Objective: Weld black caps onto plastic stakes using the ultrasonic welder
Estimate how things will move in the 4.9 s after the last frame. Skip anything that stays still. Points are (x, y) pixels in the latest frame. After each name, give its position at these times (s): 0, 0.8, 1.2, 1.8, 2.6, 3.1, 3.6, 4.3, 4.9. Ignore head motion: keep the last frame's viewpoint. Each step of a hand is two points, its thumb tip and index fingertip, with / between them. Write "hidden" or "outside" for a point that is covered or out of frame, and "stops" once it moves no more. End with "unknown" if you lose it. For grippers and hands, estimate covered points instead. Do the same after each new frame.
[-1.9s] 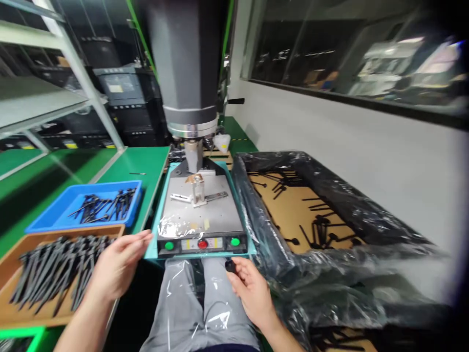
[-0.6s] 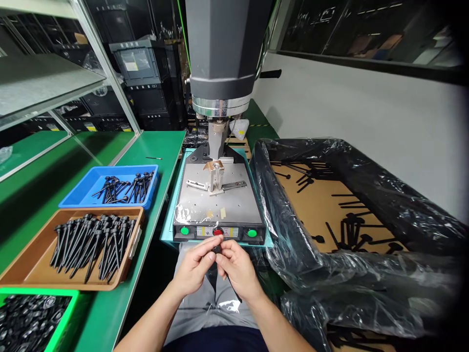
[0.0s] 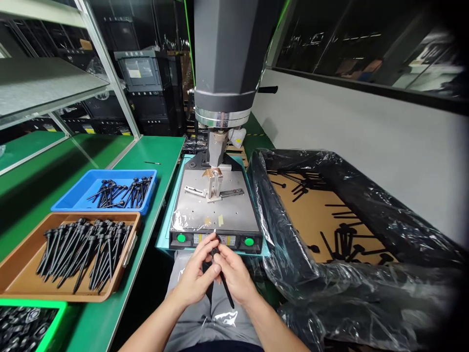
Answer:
black plastic stake: (223, 278) (217, 183) stops
small black cap: (215, 250) (220, 172) (216, 171) stops
clear plastic film sheet: (207, 279) (207, 279) (207, 279) (207, 279) (206, 265) (207, 261) (212, 241) (214, 227) (215, 201)
left hand: (218, 266)/(219, 242) (192, 265)/(198, 257) (188, 269)/(197, 259) (183, 261)/(191, 255) (175, 213)/(170, 212) (171, 211)/(167, 207) (181, 202)/(178, 194) (182, 188)/(180, 187) (186, 162)/(182, 166)
right hand: (214, 253)/(208, 254) (217, 176)/(220, 171) (211, 172)/(214, 168) (211, 171)/(212, 170) (237, 203)/(239, 201) (237, 199)/(237, 202) (242, 186)/(244, 188) (246, 178)/(247, 179) (244, 161)/(248, 164)

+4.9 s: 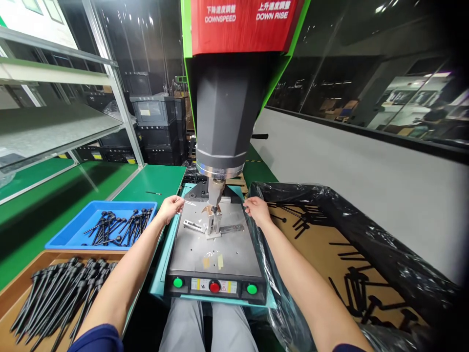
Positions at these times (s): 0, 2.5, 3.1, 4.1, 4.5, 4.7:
clear plastic film sheet: (215, 240) (215, 230) stops
left hand: (187, 200)/(183, 203) (174, 289)/(166, 277) (175, 283)/(166, 278) (169, 284)/(165, 277) (173, 281)/(172, 283) (170, 284)/(170, 288)
right hand: (243, 199)/(246, 202) (257, 300)/(265, 291) (253, 291)/(263, 290) (266, 295)/(262, 289) (256, 290)/(257, 291) (259, 294)/(260, 297)

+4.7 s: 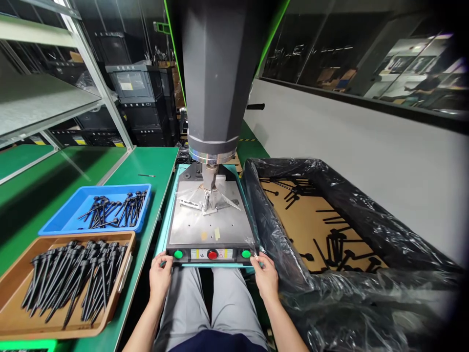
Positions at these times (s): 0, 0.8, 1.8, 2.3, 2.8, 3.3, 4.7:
black plastic stake: (209, 199) (209, 199) (209, 199) (209, 199) (209, 199) (209, 199) (207, 262)
small black cap: (210, 187) (210, 187) (210, 187) (210, 187) (210, 187) (210, 187) (207, 256)
clear plastic film sheet: (211, 206) (217, 244) (215, 274) (212, 284) (214, 296) (202, 311) (202, 311)
left hand: (171, 257)/(171, 261) (187, 267)/(190, 266) (175, 318)/(171, 316) (174, 325)/(170, 324) (175, 328)/(171, 328) (165, 313)/(161, 299) (204, 271)/(205, 258)
right hand: (253, 257)/(253, 260) (252, 287)/(257, 282) (263, 349)/(262, 341) (261, 319)/(263, 325) (262, 309)/(267, 304) (233, 228)/(232, 222) (200, 265)/(207, 253)

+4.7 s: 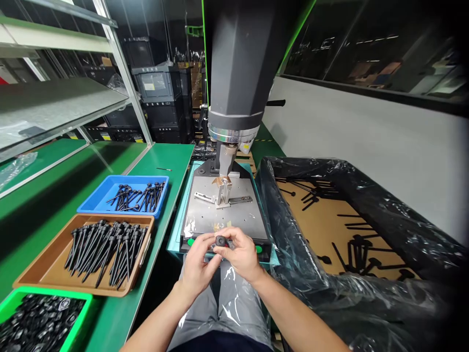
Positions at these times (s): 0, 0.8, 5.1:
left hand: (218, 253)/(219, 242) (216, 261)/(216, 261) unknown
right hand: (215, 246)/(222, 237) (204, 251)/(205, 250) unknown

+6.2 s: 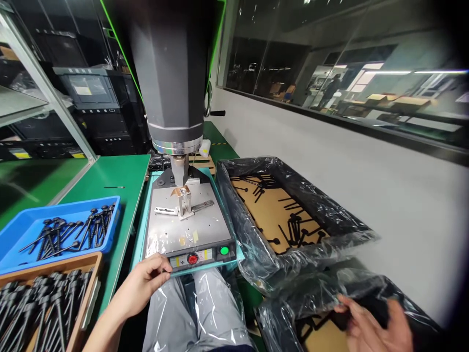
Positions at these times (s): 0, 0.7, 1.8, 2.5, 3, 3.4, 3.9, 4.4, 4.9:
clear plastic film sheet: (195, 295) (195, 295) (195, 295) (195, 295) (195, 295) (195, 295) (195, 295) (196, 277) (188, 289)
black plastic stake: hidden (196, 277) (195, 271) (198, 251) (186, 202) stops
small black cap: hidden (171, 270) (187, 257) (193, 240) (180, 191) stops
left hand: (170, 272)/(169, 276) (173, 277)/(175, 265) (184, 261)/(189, 250) (195, 245)/(193, 235) (181, 193)/(175, 189) (183, 190)/(181, 190) (182, 191)/(182, 190) (150, 221)/(149, 218) (152, 241)/(147, 243)

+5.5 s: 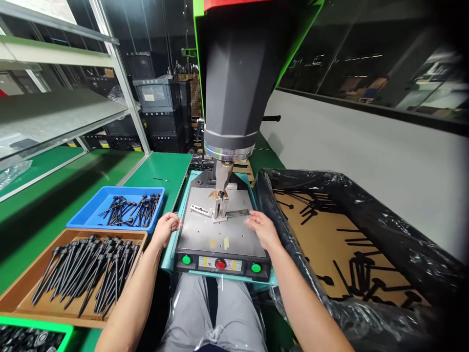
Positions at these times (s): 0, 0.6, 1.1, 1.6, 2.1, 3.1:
clear plastic film sheet: (215, 271) (219, 219) (219, 203) (219, 208) (220, 210) (220, 217)
left hand: (179, 217)/(176, 220) (186, 182)/(182, 184) (186, 171)/(182, 173) (190, 172)/(185, 175) (190, 175)/(186, 178) unknown
right hand: (246, 219)/(249, 214) (248, 180)/(251, 180) (241, 171)/(242, 172) (240, 174)/(241, 175) (239, 178)/(239, 180) (254, 195)/(255, 198)

